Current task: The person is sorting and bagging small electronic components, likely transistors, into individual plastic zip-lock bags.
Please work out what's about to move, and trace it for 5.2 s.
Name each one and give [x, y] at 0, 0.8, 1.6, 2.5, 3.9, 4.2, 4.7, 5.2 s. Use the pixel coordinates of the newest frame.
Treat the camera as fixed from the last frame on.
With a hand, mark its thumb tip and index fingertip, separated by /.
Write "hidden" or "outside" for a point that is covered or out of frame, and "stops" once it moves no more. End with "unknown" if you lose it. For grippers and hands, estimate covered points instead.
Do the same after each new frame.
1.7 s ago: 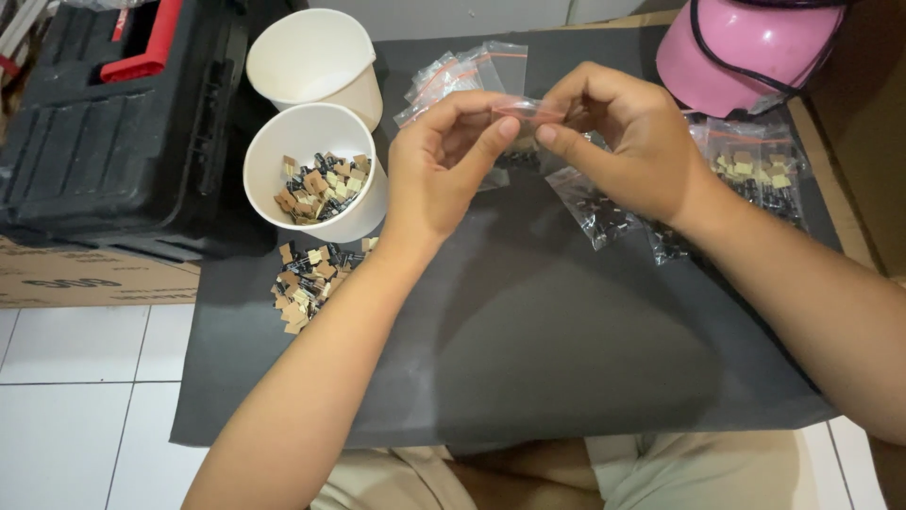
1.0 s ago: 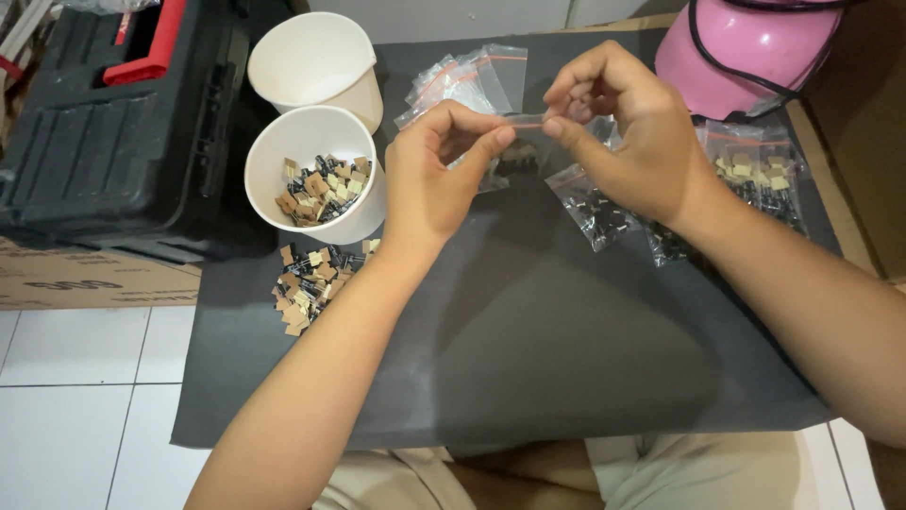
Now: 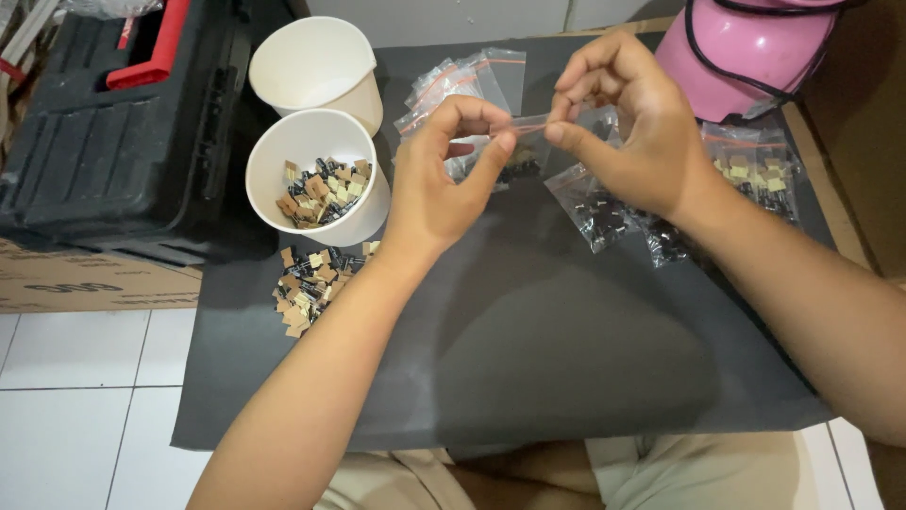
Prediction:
zip bag filled with components: [524, 150] [522, 161] [521, 164] [515, 165] [539, 173] [539, 134] [718, 43] [720, 176]
left hand: [509, 146]/[503, 129] [513, 157]/[513, 146] [517, 161]/[514, 147] [515, 157]/[504, 151] [536, 149]/[532, 136] [537, 142]/[511, 89] [586, 208]/[605, 172] [634, 265]/[679, 192]
right hand: [552, 132]/[569, 82] [545, 154]/[544, 96] [545, 155]/[541, 96] [540, 146]/[555, 100] [555, 131]/[579, 109] [568, 111]/[572, 36] [745, 66]/outside [763, 148]/[781, 119]

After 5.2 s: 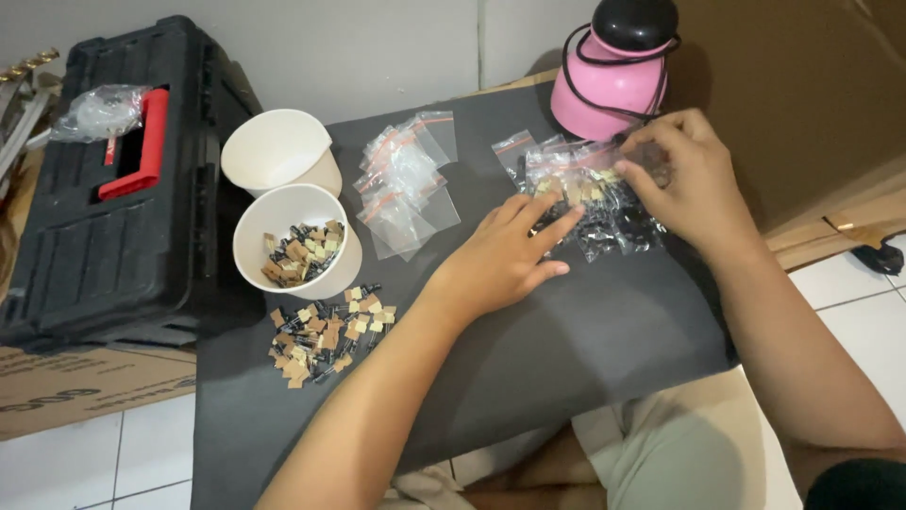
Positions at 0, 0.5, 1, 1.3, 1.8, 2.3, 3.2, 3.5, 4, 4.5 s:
zip bag filled with components: [612, 191] [613, 212] stops
small yellow and black component: hidden hidden hidden hidden [364, 362] [432, 312] [454, 281] [458, 297] stops
small yellow and black component: hidden hidden hidden hidden [395, 340] [473, 284] [470, 273] [475, 289] stops
left hand: [560, 268]/[577, 209] [565, 280]/[568, 206] [269, 164]/[244, 145] [331, 370]/[325, 363] [375, 375]/[372, 376] [452, 323]/[444, 327] [472, 298]/[457, 292] [377, 341]/[349, 333] [366, 347]/[358, 340] [386, 353]/[396, 352]
right hand: [626, 169]/[631, 148] [603, 216]/[598, 182] [472, 374]/[448, 313] [402, 386]/[379, 338] [410, 369]/[398, 351] [493, 304]/[478, 298] [485, 296]/[474, 280] [437, 342]/[415, 318] [384, 321]/[381, 315] [455, 346]/[457, 344]

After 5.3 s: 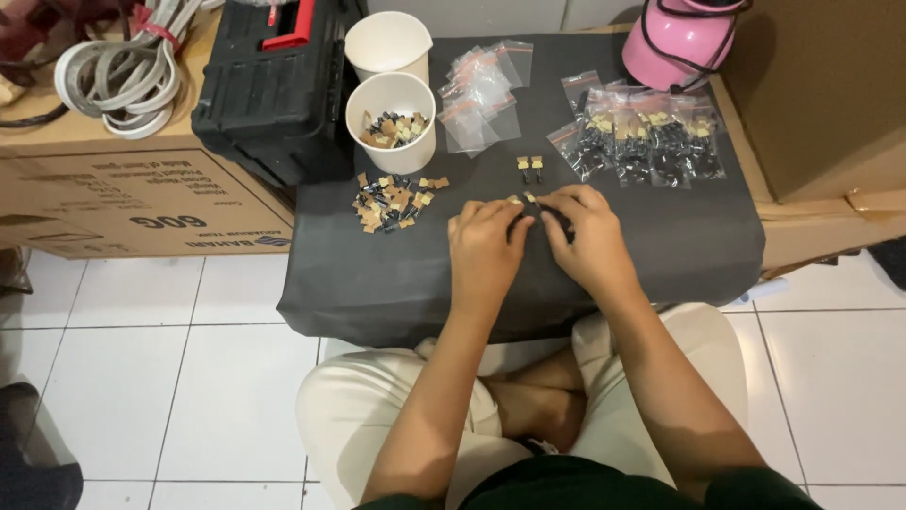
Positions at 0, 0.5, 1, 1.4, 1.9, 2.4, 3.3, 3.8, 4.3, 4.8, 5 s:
left hand: [536, 220]/[524, 210] [537, 210]/[530, 203] [538, 206]/[531, 196] [541, 207]/[526, 185] [442, 219]/[419, 200] [444, 208]/[431, 194] [449, 191]/[438, 194] [457, 196]/[454, 199] [514, 216]/[518, 223] [506, 212]/[509, 215] [511, 210]/[510, 199]
right hand: [548, 215]/[542, 204] [548, 211]/[542, 192] [543, 204]/[538, 192] [552, 199]/[550, 179] [483, 232]/[468, 211] [453, 200]/[450, 196] [483, 254]/[474, 241] [570, 237]/[564, 229] [547, 214]/[558, 182] [541, 203]/[551, 182] [542, 199]/[545, 185]

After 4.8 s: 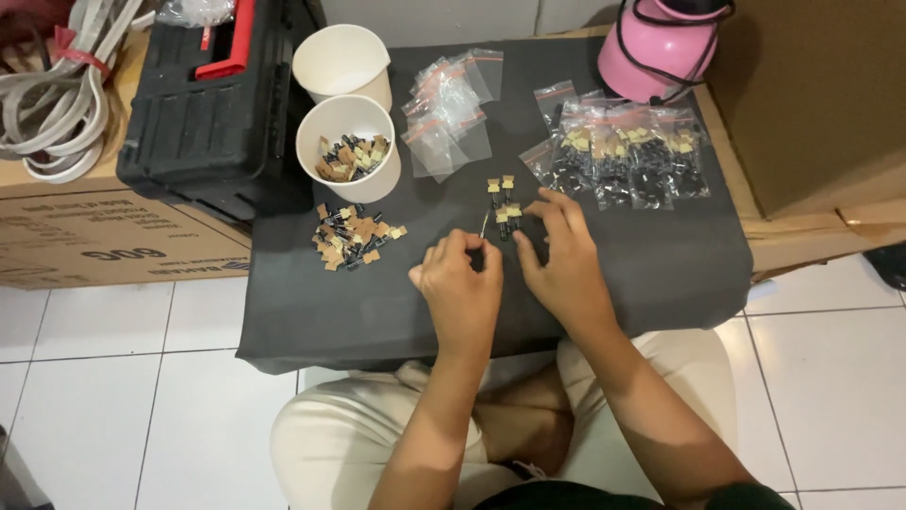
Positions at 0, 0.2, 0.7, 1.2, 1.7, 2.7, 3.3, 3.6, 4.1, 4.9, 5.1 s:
small yellow and black component: [484, 225] [487, 220] [491, 214] stops
small yellow and black component: hidden hidden hidden hidden hidden [367, 255] [367, 255] [376, 274] [436, 273] [512, 238] [520, 227]
small yellow and black component: hidden hidden hidden [397, 229] [397, 229] [397, 229] [408, 262] hidden hidden [531, 232] [536, 221]
left hand: [481, 245]/[483, 250] [487, 242]/[485, 231] [502, 236]/[493, 222] [496, 234]/[492, 222] [500, 236]/[496, 222] [392, 269]/[352, 248] [383, 275]/[355, 256] [369, 282]/[363, 264] [433, 281]/[427, 279] [521, 253]/[512, 247] [520, 243]/[520, 234]
right hand: [519, 235]/[529, 214] [520, 231]/[523, 216] [524, 231]/[521, 214] [524, 231]/[521, 210] [517, 237]/[511, 217] [433, 260]/[408, 228] [414, 275]/[411, 259] [435, 281]/[432, 274] [519, 279]/[508, 271] [542, 251]/[531, 240] [546, 240]/[538, 229]

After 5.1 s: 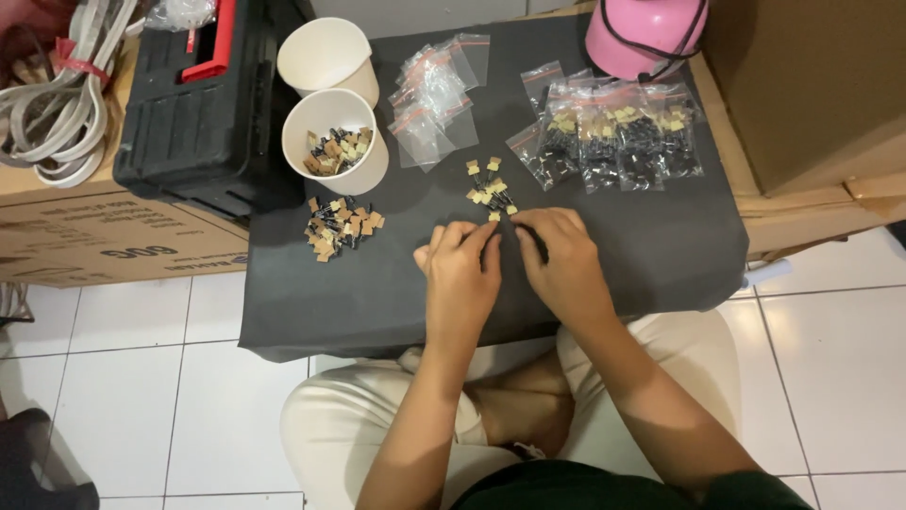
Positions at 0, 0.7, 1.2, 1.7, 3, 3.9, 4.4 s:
small yellow and black component: hidden hidden hidden hidden [430, 240] [491, 223] hidden
left hand: [496, 234]/[495, 225] [507, 228]/[461, 196] [386, 259]/[344, 238] [358, 251]/[350, 256] [412, 259]/[416, 262] [497, 250]/[480, 238] [504, 216]/[468, 170]
right hand: [523, 230]/[513, 219] [513, 223]/[514, 200] [433, 275]/[413, 248] [372, 250]/[365, 232] [452, 267]/[439, 250] [517, 249]/[525, 237] [506, 230]/[519, 199]

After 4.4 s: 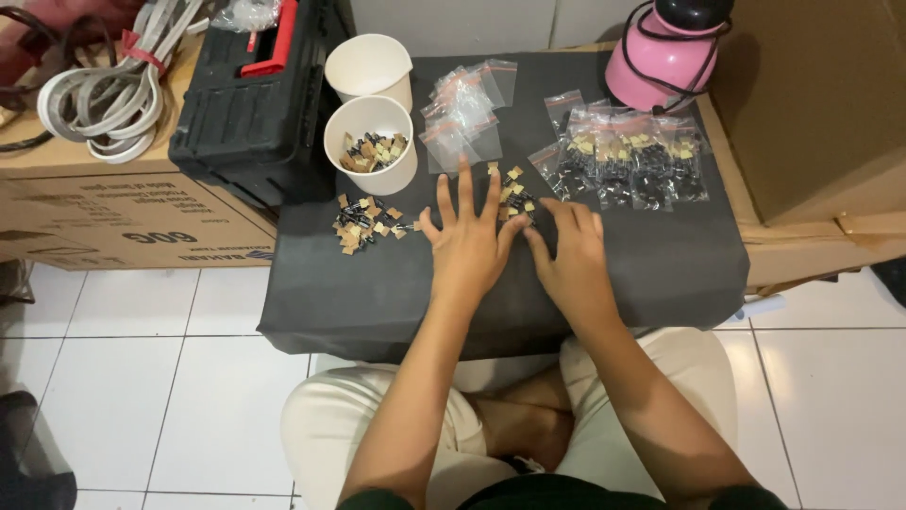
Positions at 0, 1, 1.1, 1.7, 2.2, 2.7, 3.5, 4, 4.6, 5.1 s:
empty clear zip bag: [456, 146] [454, 152] [452, 154] [467, 97] [479, 85] [483, 78] [497, 98] [497, 101] [494, 99] [488, 93]
left hand: [525, 218]/[494, 175] [508, 298]/[479, 243] [507, 301]/[481, 250] [439, 68]/[457, 54] [456, 79]/[468, 58] [497, 94]/[478, 50] [515, 120]/[505, 79] [513, 120]/[507, 76] [513, 109]/[501, 86] [465, 76]/[471, 46]
right hand: [527, 230]/[541, 202] [470, 178]/[456, 161] [467, 179]/[458, 171] [486, 89]/[476, 71] [496, 97]/[480, 76] [526, 91]/[512, 53] [515, 98]/[512, 106] [514, 90]/[508, 99] [515, 94]/[494, 98] [515, 90]/[504, 85]

